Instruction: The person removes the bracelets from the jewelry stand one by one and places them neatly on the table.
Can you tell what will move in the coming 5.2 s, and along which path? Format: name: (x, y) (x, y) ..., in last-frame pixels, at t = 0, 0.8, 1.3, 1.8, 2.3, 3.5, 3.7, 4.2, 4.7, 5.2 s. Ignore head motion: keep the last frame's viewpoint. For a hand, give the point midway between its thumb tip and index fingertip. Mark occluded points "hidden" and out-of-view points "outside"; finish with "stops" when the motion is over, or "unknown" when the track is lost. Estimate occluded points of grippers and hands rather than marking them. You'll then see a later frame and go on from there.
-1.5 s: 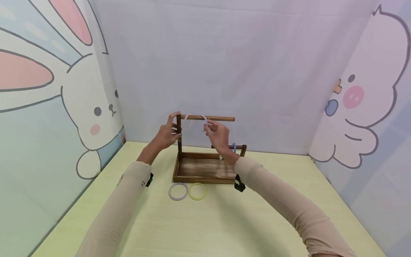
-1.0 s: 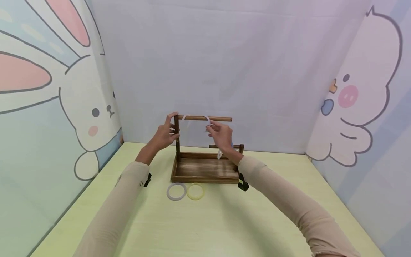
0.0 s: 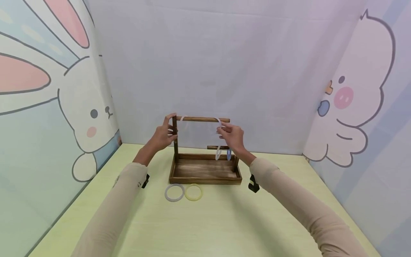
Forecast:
pale lavender bracelet: (216, 126) (226, 127) (233, 127) (236, 130) (229, 137) (212, 168) (211, 174) (210, 185) (210, 187) (211, 191)
right hand: (219, 125) (230, 126) (237, 126) (241, 130) (236, 137) (221, 169) (219, 175) (218, 186) (218, 188) (219, 189)

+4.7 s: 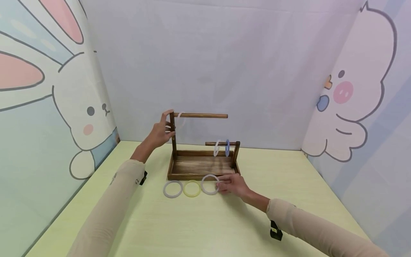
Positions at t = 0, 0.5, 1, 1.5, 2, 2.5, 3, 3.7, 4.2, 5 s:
right hand: (218, 185) (218, 186) (219, 187) (219, 187) (219, 184) (214, 177) (207, 166) (199, 153) (193, 142) (188, 132)

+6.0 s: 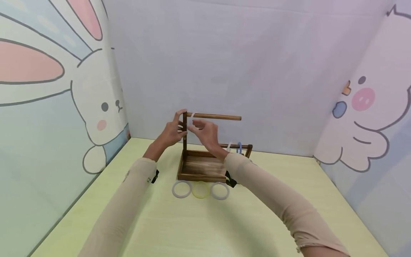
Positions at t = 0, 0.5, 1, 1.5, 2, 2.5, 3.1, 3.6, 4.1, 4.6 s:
pale pink bracelet: (191, 121) (192, 122) (195, 121) (199, 122) (206, 122) (215, 123) (228, 125) (236, 125) (242, 125) (245, 126)
right hand: (189, 123) (188, 122) (192, 122) (201, 121) (207, 122) (217, 122) (232, 124) (239, 124) (247, 124) (253, 127)

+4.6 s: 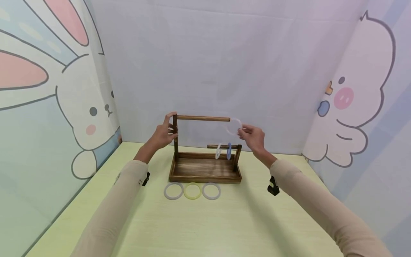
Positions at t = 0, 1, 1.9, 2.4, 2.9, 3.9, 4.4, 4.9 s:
pale pink bracelet: (234, 127) (236, 148) (230, 174) (230, 186) (230, 188) stops
right hand: (241, 128) (245, 148) (239, 175) (238, 185) (238, 189) (238, 190) (230, 175) (220, 161)

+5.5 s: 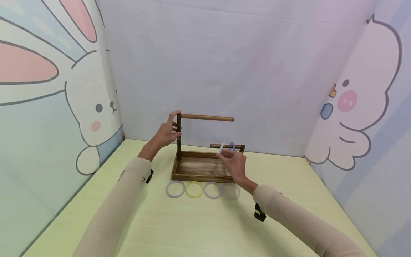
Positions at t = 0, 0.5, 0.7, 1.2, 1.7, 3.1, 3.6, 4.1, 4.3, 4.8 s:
white bracelet: (221, 150) (220, 150) (217, 150) (211, 151) (205, 153) (184, 199) (184, 203) stops
right hand: (219, 154) (221, 153) (220, 153) (216, 153) (211, 154) (190, 196) (190, 199) (191, 199) (192, 199) (197, 196)

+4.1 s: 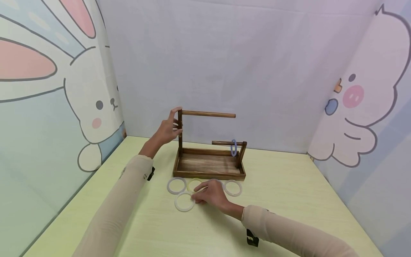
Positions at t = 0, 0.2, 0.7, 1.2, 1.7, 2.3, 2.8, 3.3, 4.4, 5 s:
blue bracelet: (234, 148) (234, 148) (234, 148) (234, 148) (234, 148) (234, 148) (234, 147) (231, 148) (215, 148) (209, 157)
right hand: (192, 197) (193, 197) (198, 194) (209, 187) (225, 174) (235, 161) (235, 153) (235, 152) (221, 150) (216, 156)

